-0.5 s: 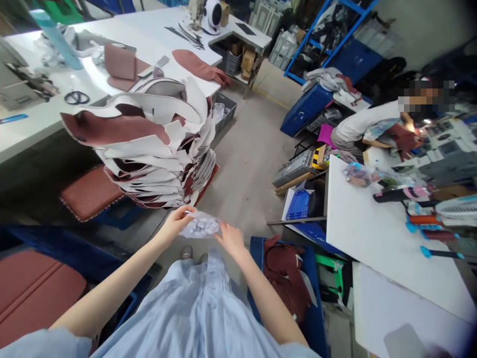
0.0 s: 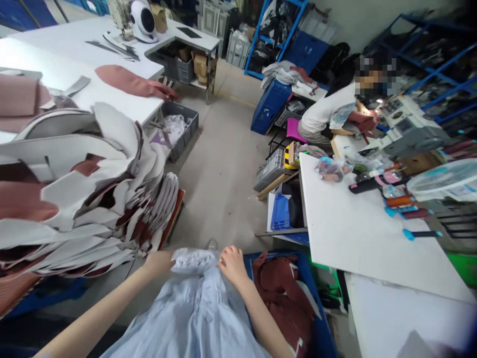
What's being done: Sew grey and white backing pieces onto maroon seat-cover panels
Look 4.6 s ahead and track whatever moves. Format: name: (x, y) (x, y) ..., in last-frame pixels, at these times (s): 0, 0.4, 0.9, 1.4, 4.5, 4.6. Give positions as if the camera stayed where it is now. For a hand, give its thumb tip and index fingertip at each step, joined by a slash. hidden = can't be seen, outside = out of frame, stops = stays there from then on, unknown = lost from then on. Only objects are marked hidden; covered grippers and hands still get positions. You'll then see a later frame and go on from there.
small clear bag of white labels: (194, 262) (223, 194) (248, 135) (240, 110) (179, 108) (180, 110)
right hand: (221, 261)/(221, 263) (236, 200)/(235, 202) (249, 133)/(247, 138) (243, 107)/(242, 113) (178, 102)/(178, 103) (177, 103)/(178, 105)

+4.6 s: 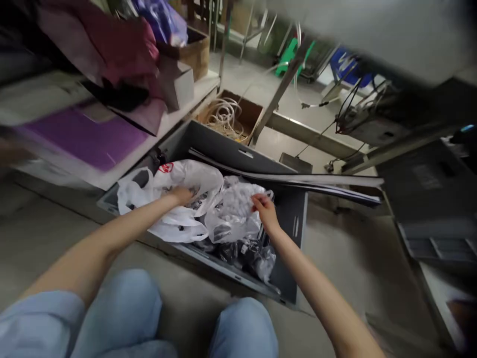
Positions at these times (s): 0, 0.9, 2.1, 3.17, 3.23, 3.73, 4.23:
small clear bag of white labels: (234, 210) (231, 235) (231, 237) (218, 232) (219, 229) (231, 228) (222, 230)
white plastic bag with red logo: (168, 202) (156, 214) stops
left hand: (200, 200)/(195, 199) (228, 222)/(231, 209) (236, 229)/(236, 225) (218, 209)/(213, 209) (217, 205)/(214, 205) (227, 199)/(222, 202) (215, 223)/(217, 211)

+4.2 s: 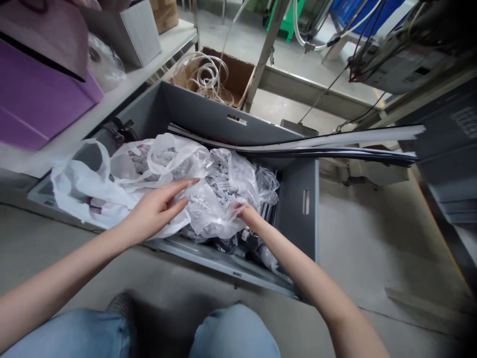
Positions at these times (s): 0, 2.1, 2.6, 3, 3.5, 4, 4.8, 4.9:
small clear bag of white labels: (210, 211) (203, 220) (205, 221) (201, 217) (209, 206) (220, 220) (202, 227) (203, 227)
left hand: (190, 200)/(196, 184) (195, 193)/(204, 172) (203, 203)/(219, 181) (212, 212)/(218, 167) (188, 194)/(192, 164) (197, 223)/(217, 200) (204, 232)/(218, 210) (202, 229)/(216, 207)
right hand: (233, 210)/(228, 206) (207, 188)/(206, 188) unknown

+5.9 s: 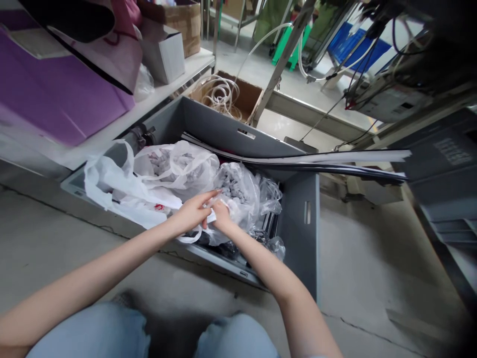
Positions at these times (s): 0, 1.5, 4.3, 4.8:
small clear bag of white labels: (220, 224) (229, 231) hidden hidden
bundle of long black and white strips: (298, 162) (298, 162) (425, 178) hidden
left hand: (207, 211)/(219, 191) (236, 218)/(252, 190) unknown

